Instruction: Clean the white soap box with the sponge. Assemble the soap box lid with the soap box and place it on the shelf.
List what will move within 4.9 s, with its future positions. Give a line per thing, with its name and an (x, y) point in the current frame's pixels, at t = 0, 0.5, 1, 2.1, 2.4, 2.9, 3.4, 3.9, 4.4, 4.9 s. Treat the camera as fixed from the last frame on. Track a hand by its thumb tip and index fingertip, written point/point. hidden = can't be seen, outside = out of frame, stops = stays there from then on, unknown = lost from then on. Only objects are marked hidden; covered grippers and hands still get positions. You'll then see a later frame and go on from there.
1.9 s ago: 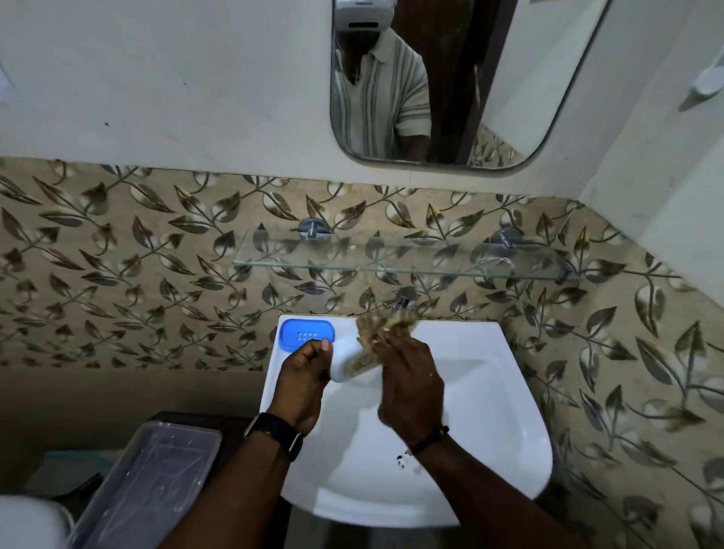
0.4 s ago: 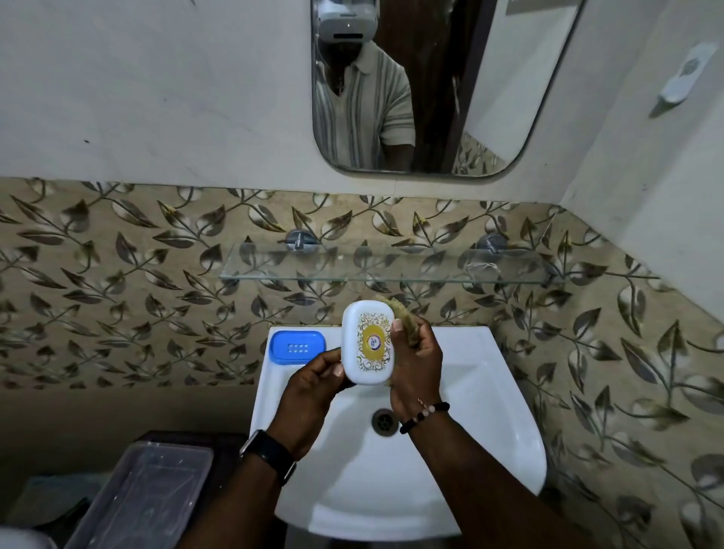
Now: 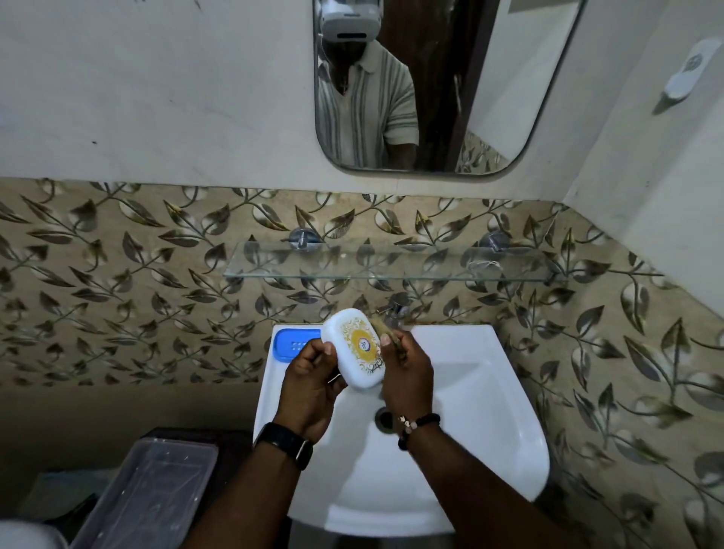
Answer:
white soap box lid with gold pattern: (355, 348) (350, 376) (374, 357) (371, 374) (384, 373) (367, 372) (367, 386) (399, 398) (382, 403) (389, 407)
worn olive-green sponge: (394, 338) (348, 337) (371, 400) (401, 355) (371, 367) (377, 379) (383, 390) (464, 348) (456, 312) (460, 341)
left hand: (335, 347)/(341, 347) (346, 361)/(353, 361) (368, 371)/(366, 381) (344, 362)/(358, 365) (353, 367)/(372, 379) (336, 367)/(357, 378) (348, 362)/(366, 375) (370, 377)/(380, 392) (351, 382)/(367, 395) (360, 386)/(371, 398)
right hand: (385, 338)/(379, 336) (359, 370)/(349, 342) (382, 360)/(368, 358) (411, 382)/(399, 354) (365, 382)/(351, 374) (351, 394)/(341, 392) (384, 385)/(387, 375) (472, 336)/(472, 327) (477, 312)/(468, 307) (467, 359)/(460, 345)

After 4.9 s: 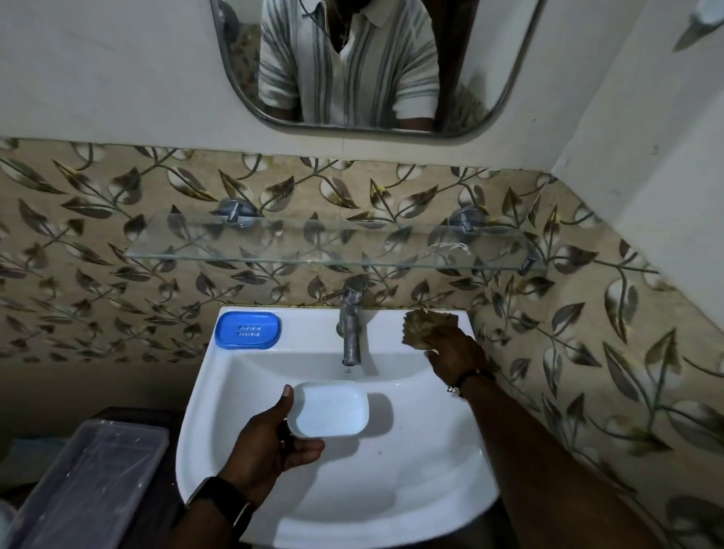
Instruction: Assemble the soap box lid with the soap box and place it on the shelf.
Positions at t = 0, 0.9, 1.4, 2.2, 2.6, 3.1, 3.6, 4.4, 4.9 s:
white soap box lid with gold pattern: (327, 410) (304, 400) (222, 398) (187, 406) (202, 397) (230, 375) (242, 389) (281, 396) (279, 370)
blue soap box base: (248, 329) (248, 329) (248, 329) (250, 331) (242, 328) (225, 304) (269, 368) (287, 387) (294, 391)
left hand: (293, 387)/(309, 399) (266, 382)/(287, 393) (178, 389)/(208, 398) (137, 397)/(178, 406) (155, 388)/(191, 400) (188, 365)/(217, 377) (214, 364)/(248, 370) (248, 374)/(284, 373) (258, 386)/(265, 364)
right hand: (430, 351)/(426, 334) (354, 307)/(350, 280) (251, 327)/(245, 298) (261, 343)/(257, 342) (266, 333)/(255, 324) (255, 304)/(239, 287) (277, 337)/(267, 335) (306, 350)/(298, 354) (331, 347)/(308, 352)

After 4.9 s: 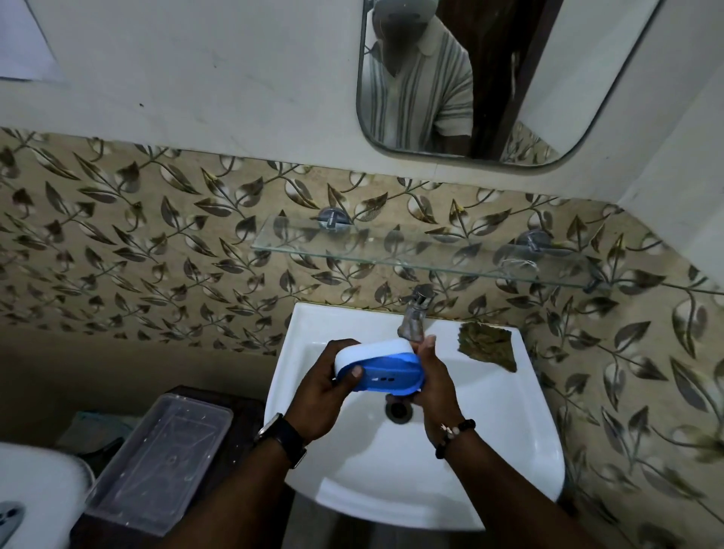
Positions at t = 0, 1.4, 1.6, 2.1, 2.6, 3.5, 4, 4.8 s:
white soap box lid with gold pattern: (374, 352) (381, 341) (382, 342) (389, 346) (390, 350) (403, 354) (378, 354) (425, 198)
blue soap box base: (382, 374) (390, 361) (392, 365) (397, 363) (394, 374) (398, 382) (376, 381) (424, 224)
left hand: (359, 362)/(361, 346) (377, 354)/(375, 333) (383, 358)/(380, 327) (408, 381)/(390, 326) (399, 391)/(391, 326) (380, 333)/(379, 351) (356, 334)/(357, 344) (410, 205)/(392, 205)
right hand: (424, 336)/(395, 342) (398, 355)/(412, 324) (397, 358)/(413, 323) (399, 354)/(412, 321) (407, 350)/(413, 323) (408, 354)/(421, 326) (405, 355)/(409, 339) (450, 189)/(456, 203)

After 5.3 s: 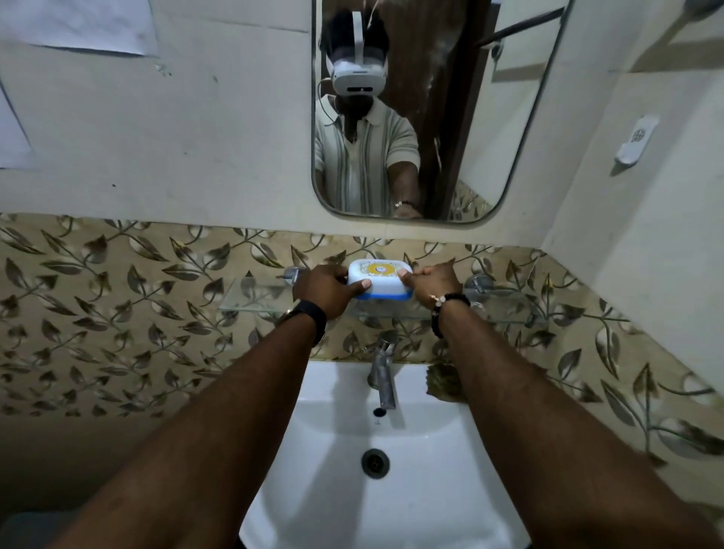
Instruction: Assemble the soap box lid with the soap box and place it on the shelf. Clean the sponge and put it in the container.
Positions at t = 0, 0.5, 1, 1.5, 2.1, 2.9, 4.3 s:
worn olive-green sponge: (445, 383) (445, 383) (445, 383) (445, 383) (454, 372) (454, 377) (474, 400)
left hand: (369, 281)/(354, 276) (368, 289)/(351, 287) (367, 288)/(351, 286) (359, 277)/(338, 269) (447, 396)/(446, 378) (458, 408)/(456, 386) (462, 374)/(455, 376)
right hand: (395, 268)/(404, 284) (391, 279)/(402, 294) (394, 279)/(403, 294) (417, 268)/(417, 280) (463, 384)/(455, 378) (479, 392)/(479, 391) (485, 396)/(485, 383)

